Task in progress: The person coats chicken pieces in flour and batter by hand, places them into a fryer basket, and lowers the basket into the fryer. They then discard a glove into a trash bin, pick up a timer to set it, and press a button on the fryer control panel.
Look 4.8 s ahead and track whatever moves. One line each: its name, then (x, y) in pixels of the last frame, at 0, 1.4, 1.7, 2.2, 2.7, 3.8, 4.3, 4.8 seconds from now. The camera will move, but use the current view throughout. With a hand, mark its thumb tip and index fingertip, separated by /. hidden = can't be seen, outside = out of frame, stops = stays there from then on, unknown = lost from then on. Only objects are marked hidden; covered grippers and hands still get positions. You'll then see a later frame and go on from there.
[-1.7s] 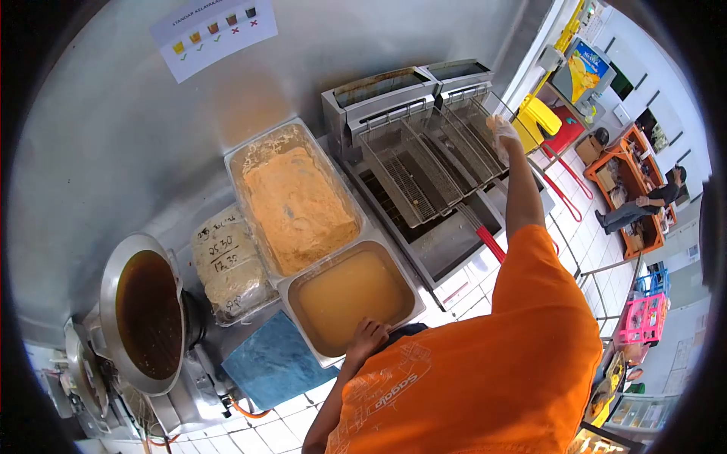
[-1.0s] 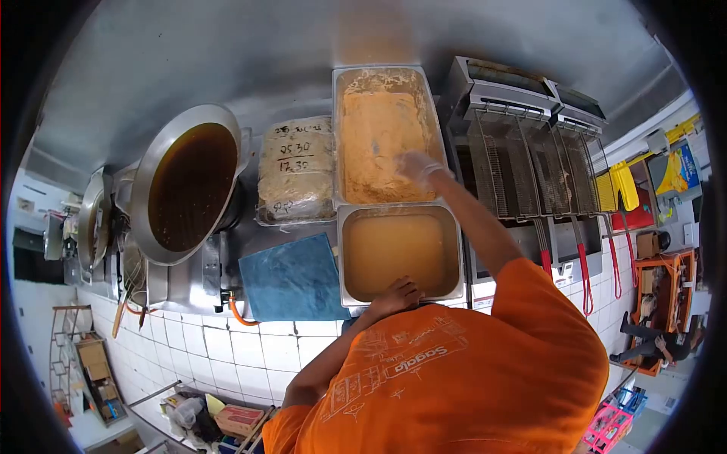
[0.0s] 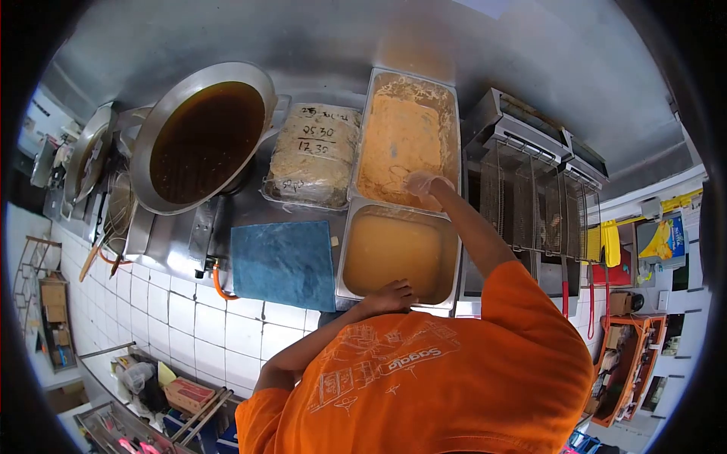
flour-coated chicken piece: hidden hidden (420, 158) (445, 190) (549, 207) (572, 211) stops
left hand: (408, 307)/(414, 301) (287, 331)/(288, 326) (327, 401)/(330, 397) (303, 378)/(304, 372) (360, 402)/(361, 397) (572, 325)/(569, 323) (603, 311)/(602, 296) (602, 311)/(602, 293)
right hand: (407, 189)/(407, 185) (410, 157)/(405, 157) (416, 150)/(409, 149) (466, 182)/(453, 184) (575, 210)/(565, 205) (631, 281)/(629, 277) (556, 380)/(554, 381) (573, 355)/(572, 356)

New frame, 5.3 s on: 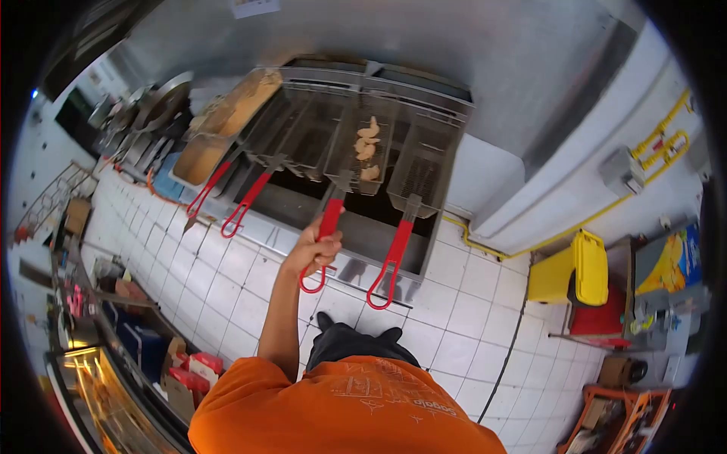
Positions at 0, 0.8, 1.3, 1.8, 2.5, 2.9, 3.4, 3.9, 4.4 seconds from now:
wire fryer basket with red handle: (363, 145) (381, 178) hidden hidden hidden hidden hidden hidden hidden
left hand: (340, 249)/(343, 213) (341, 240)/(351, 214) (343, 251)/(341, 235) (452, 346)/(445, 344) (595, 289)/(593, 284) (628, 307)/(626, 307) (609, 284)/(607, 281) (589, 279)/(584, 278) (559, 330)/(557, 333)
right hand: (451, 384)/(452, 387) (424, 387)/(427, 390) (392, 433)/(390, 435) (477, 409)/(472, 411) (597, 365)/(597, 362) (601, 344)/(598, 345) (589, 285)/(589, 283) (611, 283)/(609, 283) (580, 294)/(580, 294)

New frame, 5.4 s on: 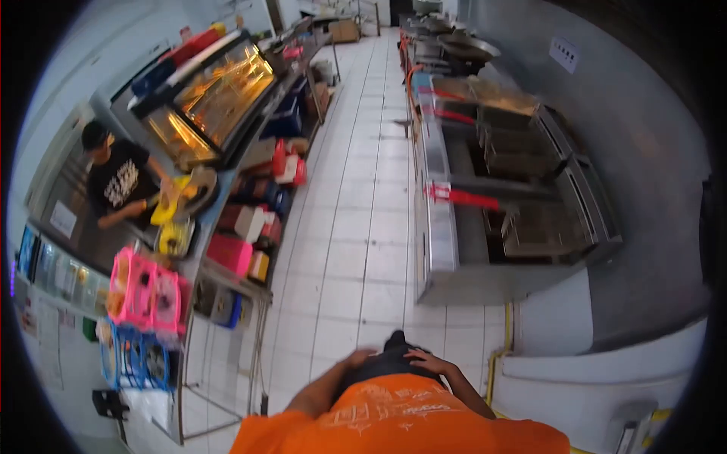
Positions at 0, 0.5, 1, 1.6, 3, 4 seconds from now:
left hand: (376, 352)/(378, 352) (311, 305)/(316, 309) (307, 167)/(310, 169) (315, 131)/(317, 135) (360, 77)/(361, 79) (328, 86)/(327, 93)
right hand: (409, 366)/(405, 361) (336, 243)/(335, 246) (380, 191)/(383, 197) (406, 82)/(406, 81) (440, 79)/(449, 81) (309, 59)/(307, 59)

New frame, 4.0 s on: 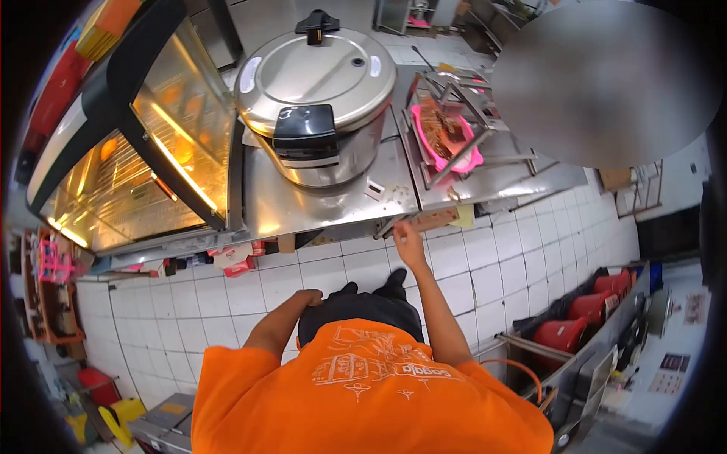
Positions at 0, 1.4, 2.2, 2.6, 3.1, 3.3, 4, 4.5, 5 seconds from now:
small white digital timer: (374, 190) (312, 383) (299, 408) (278, 395) (219, 409) (193, 411) (152, 427) (139, 436) (136, 440)
left hand: (331, 305)/(326, 299) (369, 353)/(365, 349) (312, 414)/(311, 397) (289, 394)/(288, 391) (231, 413)/(230, 405) (199, 413)/(202, 408) (159, 427)/(160, 428) (144, 436)/(142, 436) (139, 437)/(140, 439)
right hand: (393, 235)/(397, 224) (318, 379)/(310, 377) (305, 401)/(300, 402) (283, 390)/(281, 390) (222, 405)/(223, 404) (197, 407)/(198, 404) (154, 423)/(153, 422) (139, 432)/(142, 431) (134, 432)/(133, 434)

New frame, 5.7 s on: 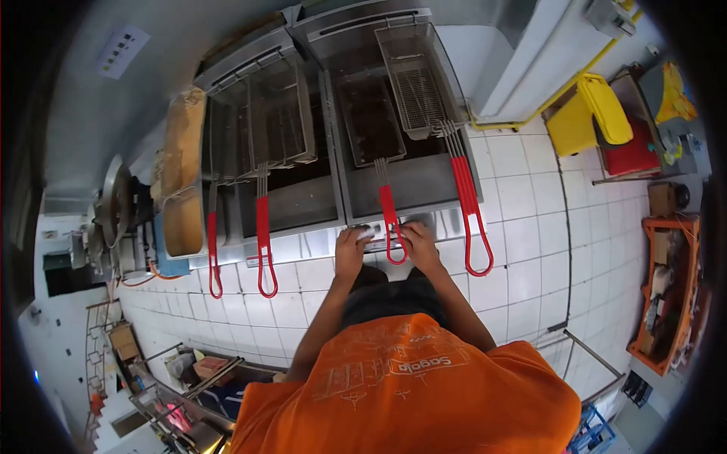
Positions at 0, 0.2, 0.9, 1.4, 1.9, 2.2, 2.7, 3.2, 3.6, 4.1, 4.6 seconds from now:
small white digital timer: (366, 236) (349, 259) (292, 299) (270, 314) (295, 343) hidden hidden hidden (312, 315) (241, 337) (201, 274)
left hand: (367, 240)/(363, 232) (354, 262)/(349, 256) (302, 358)/(305, 359) (269, 314)/(272, 315) (294, 334)/(295, 336) (269, 270)/(266, 269) (299, 225)/(293, 214) (306, 283)/(304, 281) (314, 317)/(318, 314) (237, 343)/(240, 340) (226, 351)/(235, 349)
right hand: (400, 239)/(400, 231) (383, 238)/(387, 230) (359, 242)/(370, 236) (344, 242)/(356, 248) (348, 275)/(356, 268) (465, 300)/(457, 292) unknown

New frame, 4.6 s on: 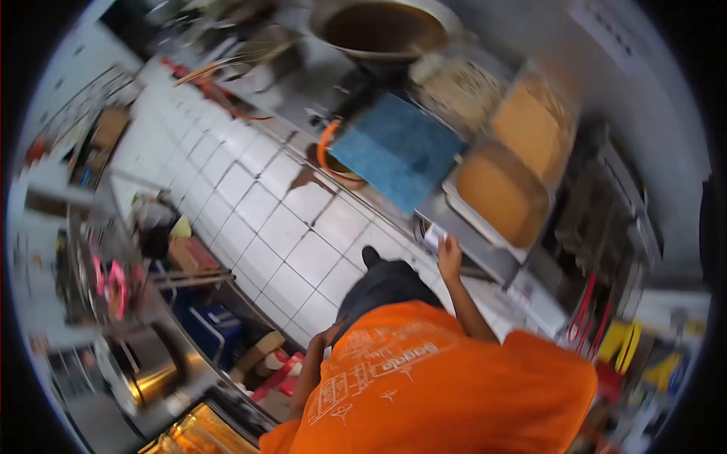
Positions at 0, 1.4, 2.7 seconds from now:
left hand: (346, 324)/(346, 322) (182, 189)/(189, 193) (127, 122)/(130, 122)
right hand: (440, 242)/(443, 240) (181, 153)/(186, 157) (160, 98)/(161, 99)

